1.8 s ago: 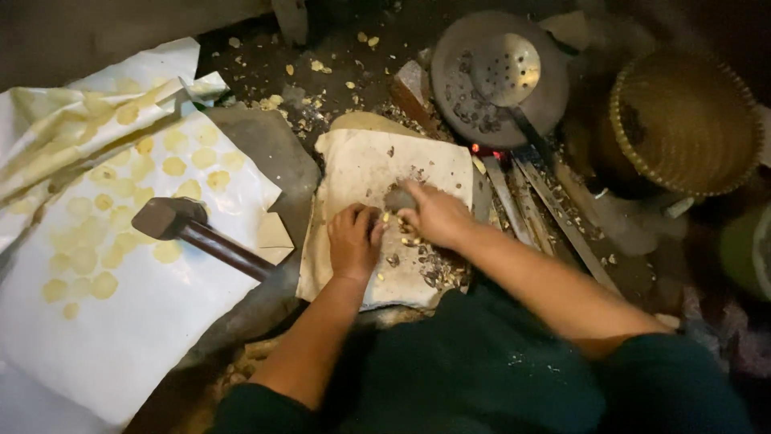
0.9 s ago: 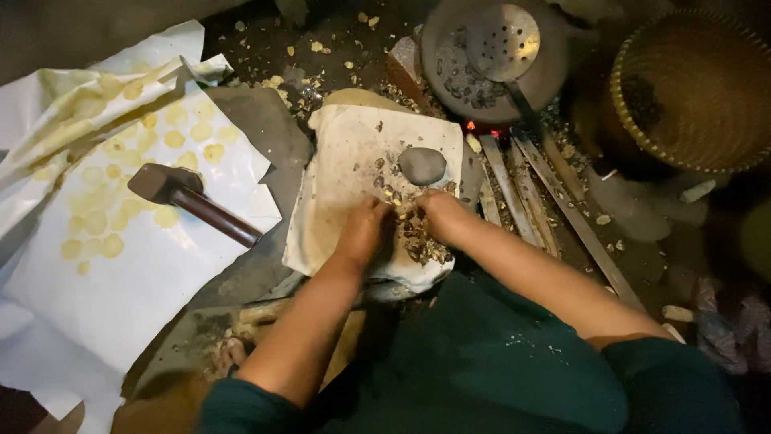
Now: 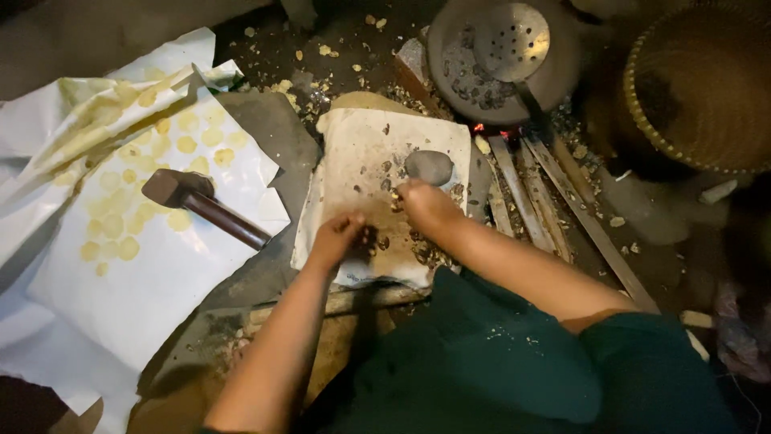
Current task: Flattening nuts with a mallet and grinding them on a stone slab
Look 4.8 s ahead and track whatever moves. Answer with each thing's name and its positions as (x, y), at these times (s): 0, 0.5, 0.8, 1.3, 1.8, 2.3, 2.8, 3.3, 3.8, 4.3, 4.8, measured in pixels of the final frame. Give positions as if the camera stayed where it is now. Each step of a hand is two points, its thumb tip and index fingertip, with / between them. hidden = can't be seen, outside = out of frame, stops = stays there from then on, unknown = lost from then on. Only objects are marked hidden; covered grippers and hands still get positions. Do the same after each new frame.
square-headed mallet: (189, 198) (189, 198) (189, 198) (189, 198) (189, 198) (189, 198) (189, 198) (189, 198) (189, 198) (187, 172) (164, 191)
handful of yellow nut kernels: (363, 230) (374, 246) (369, 235) (372, 230) (372, 224) (377, 230) (336, 241) (359, 246) (222, 192) hidden hidden
left hand: (366, 221)/(366, 226) (375, 248)/(380, 247) (356, 220)/(373, 220) (363, 217)/(374, 208) (390, 224)/(389, 221) (369, 206)/(381, 223) (335, 222)/(350, 202) (353, 222)/(364, 224) (228, 180)/(232, 178) (166, 215)/(160, 205) (174, 212)/(167, 207)
right hand: (404, 204)/(405, 199) (399, 200)/(402, 195) (400, 194)/(396, 194) (402, 217)/(403, 204) (412, 207)/(407, 200) (414, 225)/(409, 219) (383, 218)/(377, 213) (356, 249)/(360, 238) (375, 218)/(375, 206) (215, 190)/(232, 173) (202, 207)/(221, 189)

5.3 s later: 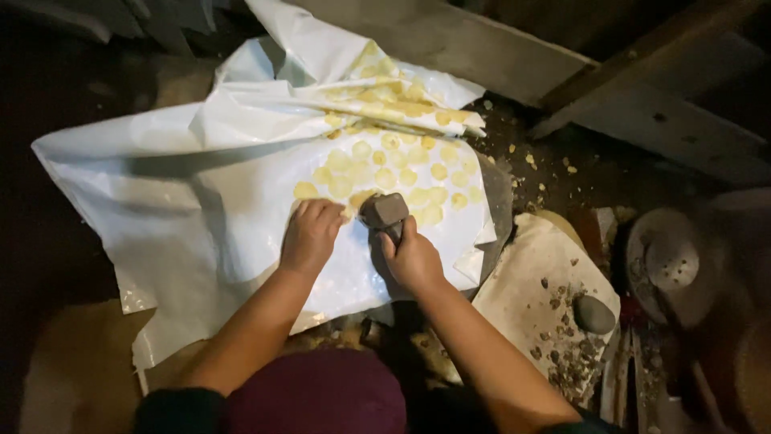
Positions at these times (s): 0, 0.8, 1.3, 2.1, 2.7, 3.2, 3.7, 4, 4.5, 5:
square-headed mallet: (387, 217) (394, 187) (372, 220) (390, 192) (350, 232) (351, 220) (352, 207) (341, 211) (331, 202) (323, 204)
left hand: (343, 217)/(344, 210) (347, 228)/(344, 218) (326, 214)/(321, 204) (342, 234)/(336, 226) (307, 216)/(312, 209) (309, 215)/(303, 202) (316, 227)/(311, 218) (307, 227)/(304, 222) (291, 215)/(290, 208) (303, 223)/(298, 212)
right hand: (384, 238)/(404, 233) (390, 216)/(408, 212) (372, 244)/(392, 230) (386, 232)/(411, 230) (356, 257)/(374, 243) (357, 246)/(377, 237) (354, 236)/(375, 229) (354, 248)/(333, 222) (336, 228)/(357, 223) (328, 234)/(351, 226)

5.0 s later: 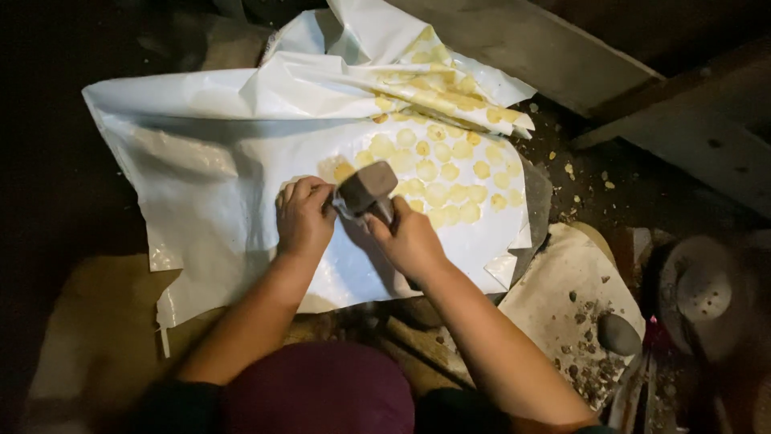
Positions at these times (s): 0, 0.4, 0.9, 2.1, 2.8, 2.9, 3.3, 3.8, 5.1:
square-headed mallet: (369, 193) (353, 193) (455, 263) (590, 262) (547, 252) (582, 248) (545, 254) (514, 245) (541, 275)
white plastic sheet: (313, 166) (313, 166) (326, 152) (338, 156) stops
left hand: (336, 206)/(334, 194) (303, 190)/(307, 191) (260, 184)/(262, 183) (497, 237)/(497, 232) (460, 207)/(464, 201) (461, 204)/(461, 198) (487, 240)/(491, 237) (471, 214)/(473, 198) (466, 238)/(486, 219)
right hand: (365, 223)/(387, 218) (356, 222)/(378, 218) (441, 282)/(460, 290) (563, 275)/(569, 285) (528, 266)/(538, 272) (555, 261)/(560, 273) (530, 268)/(536, 276) (498, 260)/(513, 260) (529, 290)/(531, 263)

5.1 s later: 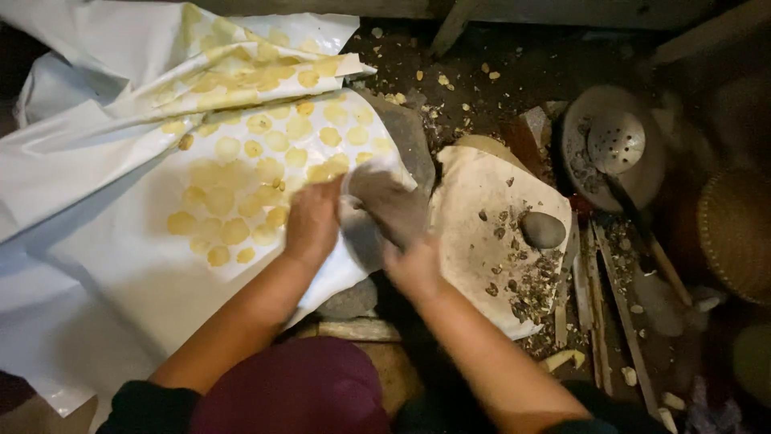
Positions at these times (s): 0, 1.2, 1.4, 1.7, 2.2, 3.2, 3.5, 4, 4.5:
square-headed mallet: (389, 207) (431, 173) (352, 211) (352, 212) (351, 216) (327, 211) (338, 216) (332, 197) (368, 221)
left hand: (338, 201)/(341, 173) (341, 216)/(339, 209) (317, 202)/(319, 197) (286, 179)/(288, 169) (294, 197)/(293, 200) (258, 201)/(224, 169) (259, 196)/(225, 165) (261, 194)/(227, 158) (255, 193)/(217, 150)
right hand: (381, 230)/(378, 200) (426, 225)/(417, 216) (371, 246)/(388, 246) (358, 237)/(379, 228) (357, 241)/(378, 230) (344, 238)/(364, 225) (354, 242)/(375, 230) (337, 228)/(361, 218) (344, 249)/(364, 231)

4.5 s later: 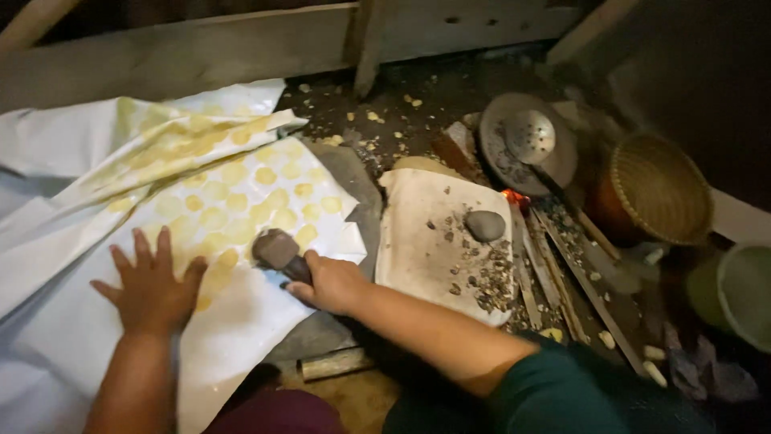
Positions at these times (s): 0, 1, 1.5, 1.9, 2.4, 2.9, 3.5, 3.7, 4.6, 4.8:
square-headed mallet: (281, 254) (389, 244) stops
perforated metal ladle: (529, 136) (529, 136) (529, 136) (529, 136) (534, 131) (550, 116) (544, 111) (543, 112) (552, 118) (535, 139)
left hand: (202, 261)/(159, 232) (417, 273)/(420, 251) (448, 287)/(454, 265) (460, 261)/(453, 238) (469, 268)/(457, 239) (463, 260)/(446, 233) stops
right hand: (296, 288)/(313, 266) (430, 249)/(419, 239) (461, 292)/(457, 273) (530, 256)/(528, 248) (597, 211)/(589, 206) (594, 211)/(596, 197) (602, 218)/(603, 205) (604, 220)/(604, 200) (600, 220)/(600, 201) (594, 222)/(591, 215)

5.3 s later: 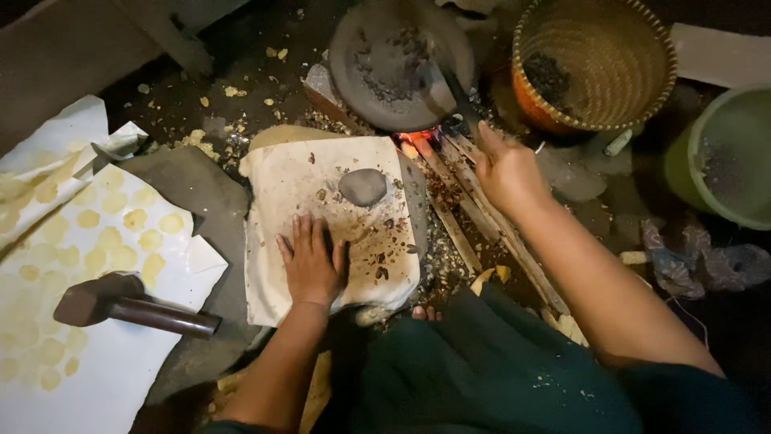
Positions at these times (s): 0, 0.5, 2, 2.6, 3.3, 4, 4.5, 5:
perforated metal ladle: (400, 34) (424, 40) (395, 62) (395, 46) (396, 61) (383, 74) (341, 96) (350, 48)
left hand: (344, 242)/(322, 219) (344, 241)/(322, 221) (344, 241)/(321, 219) (344, 241)/(322, 219) (344, 240)/(322, 219) (345, 241)/(321, 218) (350, 243)/(304, 215) (340, 244)/(327, 217)
right hand: (481, 159)/(479, 127) (489, 154)/(490, 133) (490, 152)/(484, 140) (486, 142)/(485, 131) (492, 155)/(494, 138) (493, 155)/(493, 140) (502, 192)/(494, 161) (478, 163)/(481, 138)

